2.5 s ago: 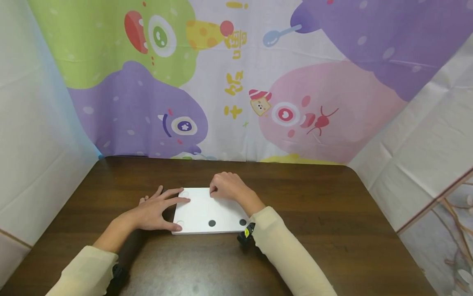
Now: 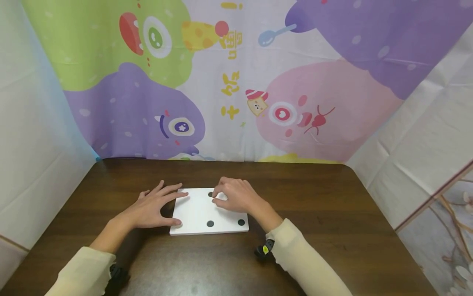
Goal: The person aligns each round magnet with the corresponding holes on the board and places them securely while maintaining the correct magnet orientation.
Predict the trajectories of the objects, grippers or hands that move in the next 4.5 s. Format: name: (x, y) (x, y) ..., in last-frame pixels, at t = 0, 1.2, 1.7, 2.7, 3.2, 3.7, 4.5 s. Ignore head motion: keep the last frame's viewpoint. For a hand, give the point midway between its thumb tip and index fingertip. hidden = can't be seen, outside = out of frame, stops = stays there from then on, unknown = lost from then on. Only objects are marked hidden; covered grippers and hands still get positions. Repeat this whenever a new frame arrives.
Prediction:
left hand: (187, 205) (175, 198) (174, 196) (172, 191) stops
right hand: (213, 197) (224, 204) (227, 203) (226, 206) stops

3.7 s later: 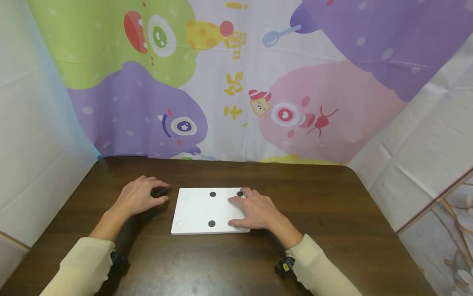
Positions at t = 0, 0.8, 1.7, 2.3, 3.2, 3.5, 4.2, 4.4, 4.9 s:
round black magnet: (167, 195) (167, 195) (167, 194) (167, 195) (166, 189) (168, 189) (176, 190) (178, 191) (183, 190)
left hand: (170, 190) (170, 192) (169, 193) (169, 194) (168, 187) (169, 186) (178, 187) (179, 189) (184, 189)

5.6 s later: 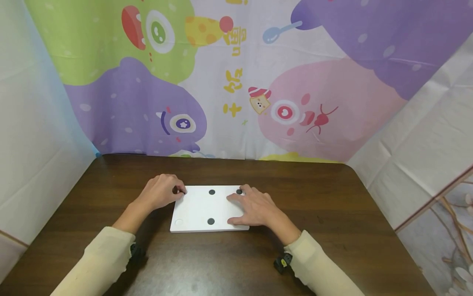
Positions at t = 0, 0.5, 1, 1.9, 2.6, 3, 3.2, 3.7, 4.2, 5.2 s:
left hand: (184, 192) (186, 191) (186, 191) (186, 190) (180, 191) (178, 192) (176, 193) (171, 195) (163, 199) (161, 209)

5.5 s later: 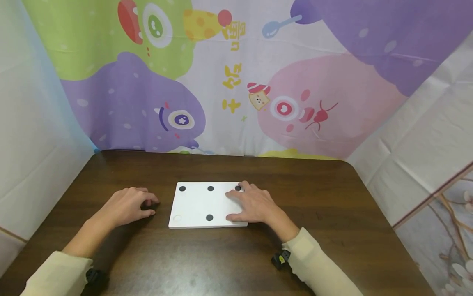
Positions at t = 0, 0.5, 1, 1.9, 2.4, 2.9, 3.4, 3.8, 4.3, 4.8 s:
round black magnet: hidden (155, 211) (155, 211) (155, 211) (157, 209) (161, 211) (168, 213) (171, 215) (176, 217) (179, 219)
left hand: (158, 207) (157, 209) (157, 210) (157, 209) (158, 208) (162, 210) (168, 211) (172, 213) (177, 216) (179, 217)

